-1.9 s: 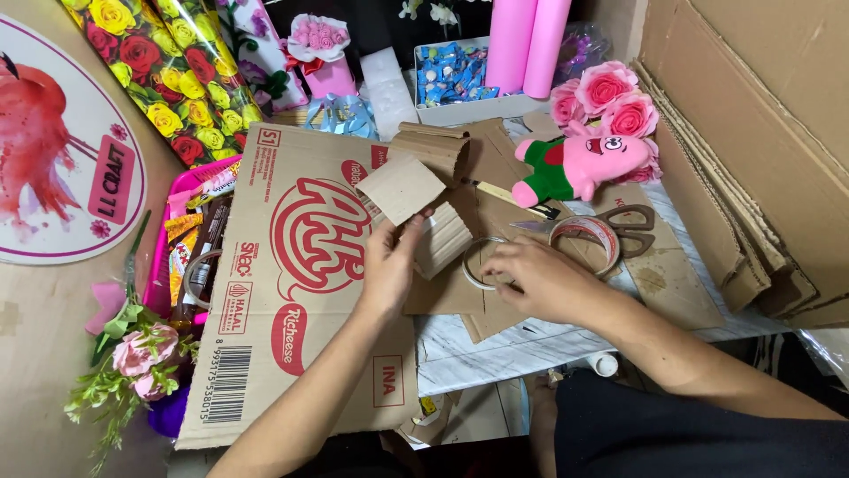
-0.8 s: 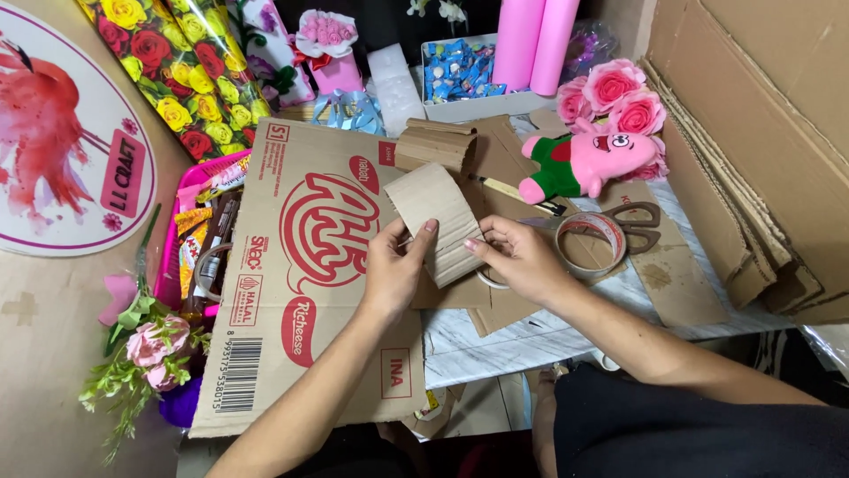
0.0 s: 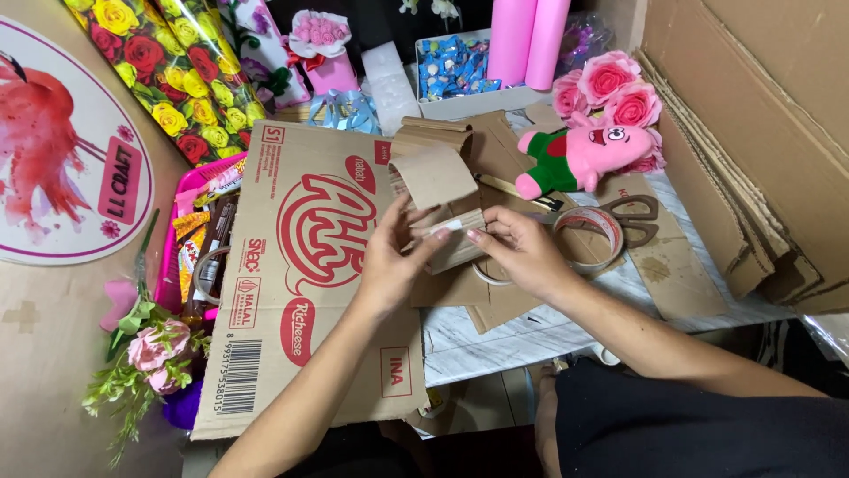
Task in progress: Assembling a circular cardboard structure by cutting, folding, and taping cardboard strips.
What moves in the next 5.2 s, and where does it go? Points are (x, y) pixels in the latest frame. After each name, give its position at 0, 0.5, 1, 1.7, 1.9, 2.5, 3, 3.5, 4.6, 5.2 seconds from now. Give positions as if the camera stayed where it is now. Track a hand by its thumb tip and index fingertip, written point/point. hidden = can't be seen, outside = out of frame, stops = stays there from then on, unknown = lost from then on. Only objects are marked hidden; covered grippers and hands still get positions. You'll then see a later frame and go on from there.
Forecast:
curled corrugated cardboard strip: (442, 206) (450, 220) (446, 213) (438, 215) (435, 212) (440, 219) (440, 224) (442, 224) (443, 232) (425, 214)
left hand: (434, 231)/(419, 200) (437, 243)/(444, 266) (423, 241)/(430, 238) (423, 246)/(431, 242) (420, 245)/(423, 240) (414, 242)/(422, 244) (416, 245)/(425, 252) (411, 242)/(424, 244) (441, 256)/(436, 229) (433, 252)/(427, 236)
right hand: (467, 236)/(467, 228) (457, 246)/(455, 228) (459, 242)/(457, 235) (450, 239)/(442, 228) (448, 236)/(436, 224) (446, 240)/(439, 235) (451, 240)/(444, 232) (456, 239)/(453, 221) (453, 223)/(455, 224) (445, 229)/(429, 206)

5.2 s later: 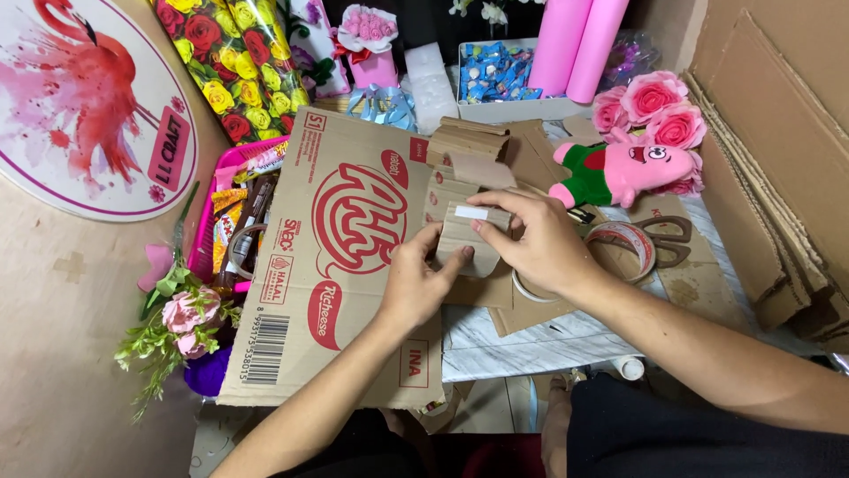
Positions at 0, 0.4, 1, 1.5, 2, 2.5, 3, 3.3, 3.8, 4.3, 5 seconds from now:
curled corrugated cardboard strip: (466, 212) (454, 216) (455, 217) (454, 219) stops
left hand: (469, 250)/(464, 234) (471, 254)/(468, 248) (469, 254)/(467, 248) (470, 256)/(467, 252) (469, 254)/(465, 250) (470, 257)/(469, 251) (471, 256)/(472, 249) (471, 258)/(472, 248) (470, 256)/(474, 245) (471, 252)/(474, 246) (471, 247)/(457, 263)
right hand: (485, 228)/(472, 205) (485, 231)/(474, 213) (484, 233)/(477, 217) (482, 232)/(476, 215) (485, 232)/(478, 213) (486, 229)/(478, 214) (482, 231)/(477, 212) (482, 232)/(478, 213) (492, 229)/(483, 212) (485, 231)/(480, 212) (483, 238)/(473, 226)

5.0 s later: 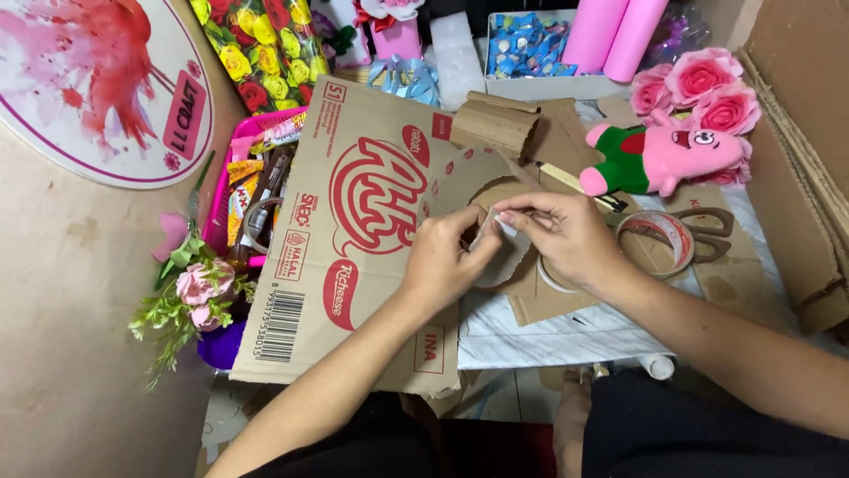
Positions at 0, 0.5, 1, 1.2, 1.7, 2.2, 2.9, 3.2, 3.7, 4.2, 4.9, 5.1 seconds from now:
left hand: (495, 227)/(479, 244) (491, 215)/(482, 237) (492, 221)/(487, 235) (495, 224)/(505, 224) (492, 228)/(507, 224) (494, 230)/(509, 230) (492, 233)/(506, 229) (481, 213)/(473, 220) (492, 219)/(489, 233) (493, 225)/(492, 248) (493, 233)/(491, 245) (491, 236)/(491, 244)
right hand: (507, 218)/(497, 204) (505, 215)/(496, 207) (505, 206)/(500, 193) (505, 202)/(500, 183) (503, 202)/(497, 189) (504, 204)/(498, 192) (514, 199)/(497, 202) (517, 206)/(507, 190) (505, 200)/(507, 171) (504, 210)/(497, 191) stops

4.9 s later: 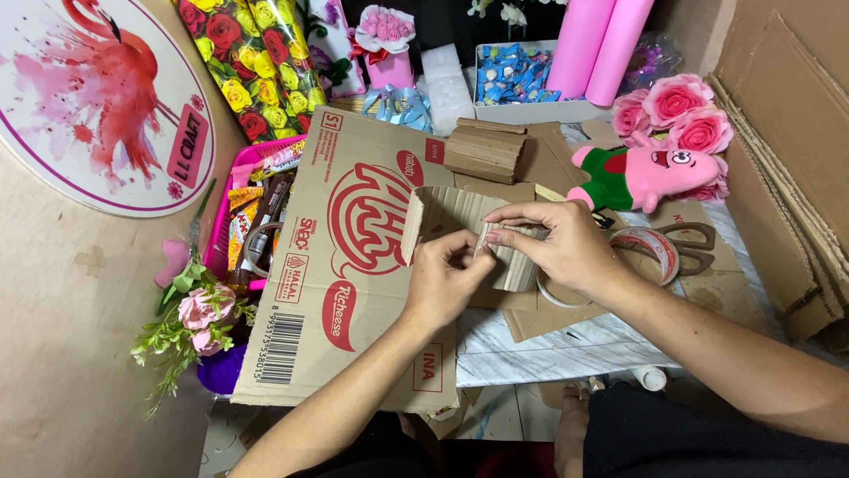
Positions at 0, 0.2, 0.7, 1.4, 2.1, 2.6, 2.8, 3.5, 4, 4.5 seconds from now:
left hand: (487, 255)/(485, 267) (485, 258)/(485, 266) (482, 256)/(488, 260) (488, 254)/(491, 258) (486, 252)/(492, 256) (500, 252)/(491, 259) (496, 252)/(492, 261) (481, 238)/(491, 251) (480, 240)/(494, 248) (486, 248)/(493, 242)
right hand: (495, 238)/(489, 221) (495, 239)/(488, 222) (501, 234)/(494, 217) (501, 235)/(493, 216) (502, 235)/(494, 216) (504, 232)/(496, 214) (502, 232)/(494, 216) (499, 226)/(498, 211) stops

